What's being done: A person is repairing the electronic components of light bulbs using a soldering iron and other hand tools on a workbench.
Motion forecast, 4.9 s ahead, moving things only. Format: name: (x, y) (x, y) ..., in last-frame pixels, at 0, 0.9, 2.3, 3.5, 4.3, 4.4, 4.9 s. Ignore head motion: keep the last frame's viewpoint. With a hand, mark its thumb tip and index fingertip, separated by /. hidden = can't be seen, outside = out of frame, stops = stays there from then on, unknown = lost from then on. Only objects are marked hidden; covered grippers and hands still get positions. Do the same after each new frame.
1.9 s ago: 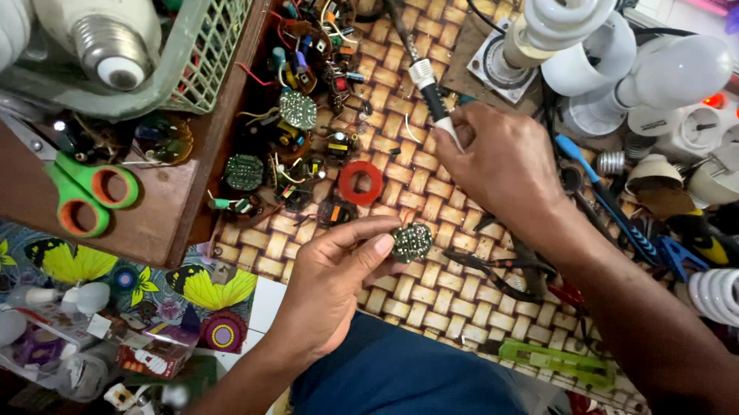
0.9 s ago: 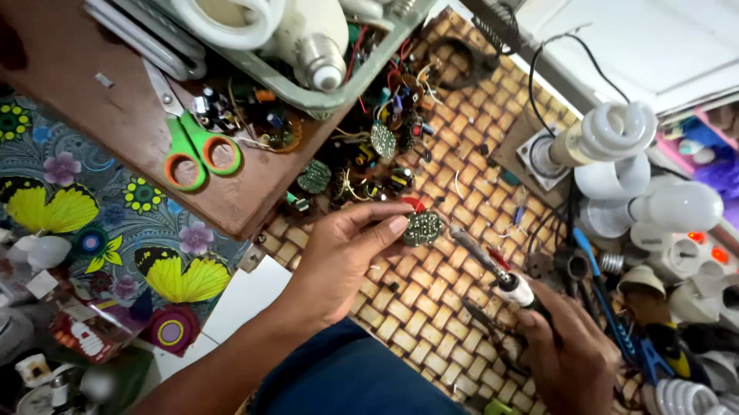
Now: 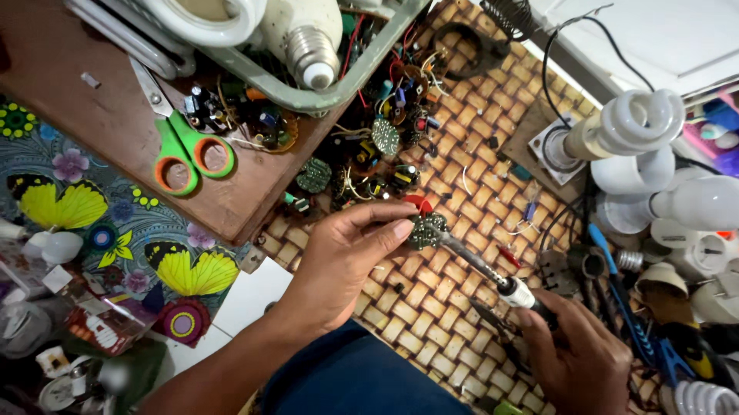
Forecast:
soldering iron with white collar: (515, 293) (511, 299) (510, 305) stops
small round green circuit board: (426, 231) (425, 236) (411, 254) (408, 260) (409, 262) stops
left hand: (406, 228)/(415, 211) (407, 239)/(411, 221) (401, 246)/(406, 236) (399, 250)/(407, 236) (401, 250)/(408, 242) (402, 251)/(408, 241) (401, 256)/(407, 248)
right hand: (528, 311)/(535, 296) (521, 314)/(526, 300) (517, 323)/(523, 290) (514, 329)/(519, 297) (518, 326)/(522, 298) (518, 326)/(520, 296) (516, 331)/(522, 299)

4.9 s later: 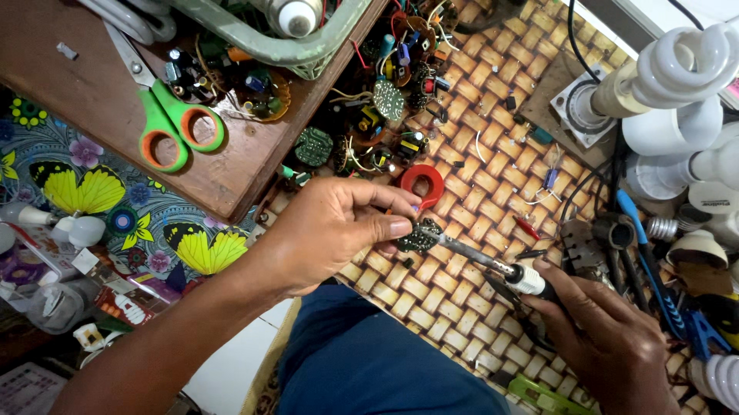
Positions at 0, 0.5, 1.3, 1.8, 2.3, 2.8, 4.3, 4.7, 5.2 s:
soldering iron with white collar: (524, 279) (534, 286) (535, 286) (538, 279) (535, 277) (532, 274) (547, 239) (546, 242) (534, 247)
small round green circuit board: (419, 236) (434, 241) (432, 242) (440, 234) (434, 236) (428, 233) (516, 271) (515, 272) (509, 276)
left hand: (409, 226)/(416, 217) (417, 248)/(425, 228) (417, 251)/(422, 235) (425, 233)/(440, 218) (422, 228)/(438, 214) (415, 233)/(428, 218) (514, 291)/(529, 261) (505, 280)/(508, 255) (509, 286)/(500, 276)
right hand: (535, 303)/(542, 269) (545, 297)/(549, 273) (546, 297)/(549, 271) (550, 296)/(552, 269) (545, 293)/(546, 271) (540, 292)/(545, 265) (521, 288)/(510, 262) (514, 288)/(507, 255) (511, 287)/(503, 266)

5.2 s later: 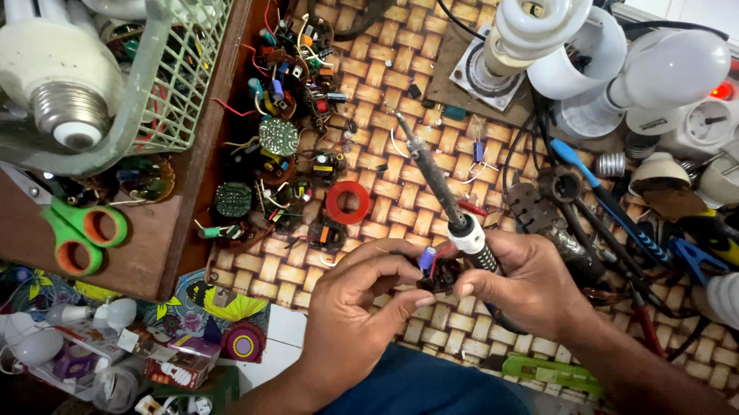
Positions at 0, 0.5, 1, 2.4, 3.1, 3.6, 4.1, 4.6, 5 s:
soldering iron with white collar: (466, 234) (463, 237) (467, 228) (467, 232) (503, 238) (503, 243) (509, 227) (529, 242) (503, 271)
small round green circuit board: (440, 274) (439, 277) (438, 280) (453, 300) (455, 299) (454, 294) (451, 293) (409, 257) (383, 242)
left hand: (428, 291)/(422, 281) (427, 296)/(420, 291) (420, 300)/(425, 276) (442, 319)/(442, 298) (436, 314)/(446, 291) (442, 311)/(442, 280) (443, 311)/(439, 285) (393, 269)/(393, 244) (363, 250)/(364, 223)
right hand: (451, 283)/(445, 260) (448, 288)/(439, 258) (452, 290)/(446, 258) (453, 269)/(438, 253) (458, 265)/(453, 273) (465, 261)/(466, 259) (463, 254)/(464, 258) (538, 272)/(516, 218) (502, 288)/(508, 244)

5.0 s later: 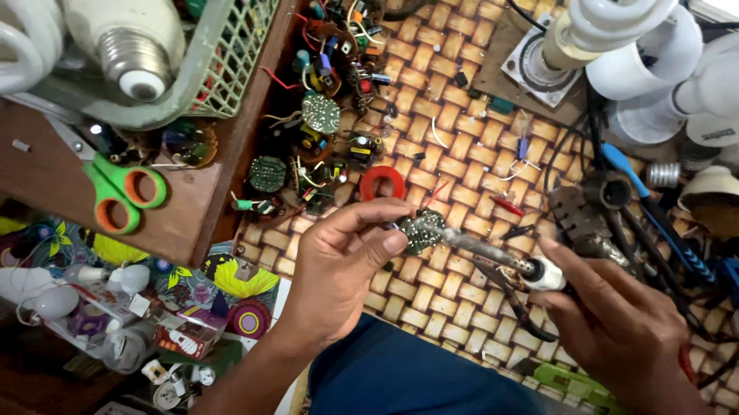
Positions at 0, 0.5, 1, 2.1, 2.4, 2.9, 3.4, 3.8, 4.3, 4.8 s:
soldering iron with white collar: (542, 274) (526, 273) (523, 272) (529, 261) (528, 271) (523, 279) (520, 278) (519, 280) stops
small round green circuit board: (421, 232) (413, 225) (413, 223) (410, 213) (414, 221) (419, 229) (416, 230) (413, 237) (411, 243) (410, 247)
left hand: (401, 238)/(403, 210) (400, 242)/(393, 212) (399, 240)/(392, 210) (394, 224)/(394, 199) (397, 236)/(396, 210) (401, 241)/(396, 220) (396, 239)/(394, 219) (394, 246)/(388, 229) (391, 252)/(385, 234) (391, 255)/(386, 239)
right hand: (539, 292)/(550, 247) (527, 286)/(529, 250) (520, 287)/(526, 252) (528, 266)/(533, 239) (530, 276)/(533, 249) (521, 284)/(536, 258) (522, 286)/(535, 255) (519, 289)/(530, 259) (518, 292)/(528, 261) (525, 293)/(532, 266)

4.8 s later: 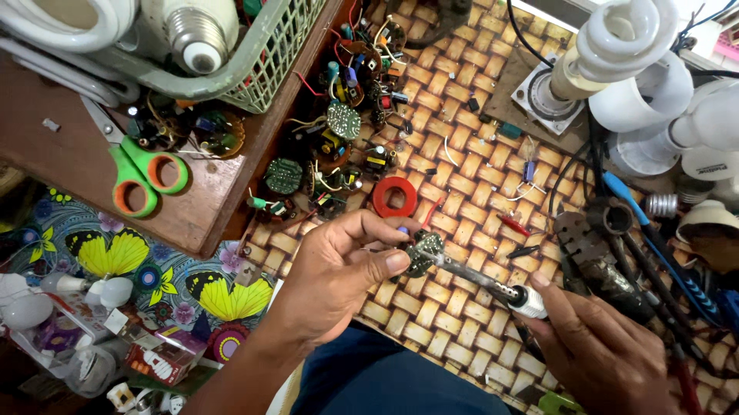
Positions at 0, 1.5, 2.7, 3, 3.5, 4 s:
soldering iron with white collar: (527, 302) (525, 307) (526, 303) (566, 288) (551, 272) (544, 264)
small round green circuit board: (423, 252) (417, 270) (413, 258) (419, 256) (501, 292) (495, 289)
left hand: (402, 260)/(399, 243) (398, 284)/(383, 262) (401, 286)/(385, 261) (410, 277)/(406, 259) (500, 319)/(490, 299) (486, 317)/(488, 282)
right hand: (532, 311)/(540, 283) (529, 315)/(534, 290) (527, 310)/(534, 287) (547, 292)/(561, 259) (515, 296)/(508, 275) (514, 286)/(514, 276)

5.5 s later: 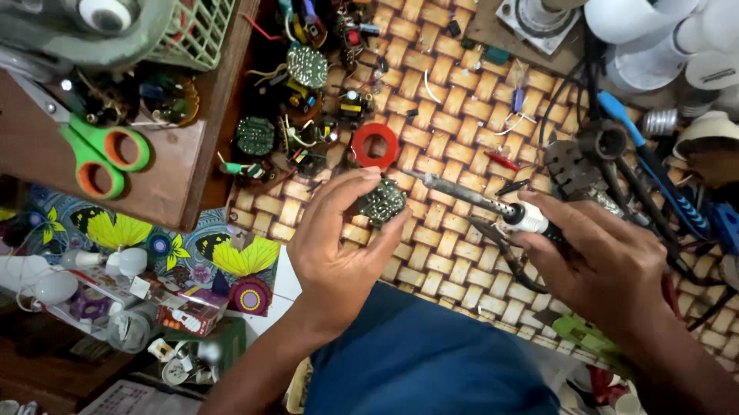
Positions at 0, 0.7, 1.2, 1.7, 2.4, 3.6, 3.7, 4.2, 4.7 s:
soldering iron with white collar: (525, 218) (565, 147) (584, 138) (499, 133) (538, 91) (516, 221) stops
small round green circuit board: (381, 201) (405, 194) (412, 194) (429, 203) (420, 217) (373, 208) stops
left hand: (405, 212)/(377, 179) (428, 203)/(400, 170) (436, 205)/(407, 173) (450, 215)/(426, 186) (442, 231)/(420, 196) (396, 217)/(368, 188) (397, 217)/(369, 188) (388, 223)/(367, 179) (390, 223)/(369, 180)
right hand: (524, 244)/(528, 201) (558, 163)/(577, 127) (580, 169)/(591, 133) (497, 163)/(498, 134) (536, 111)/(557, 69) (510, 237)/(514, 195) (513, 234)/(518, 194) (515, 236)/(517, 198) (515, 229)/(519, 194)

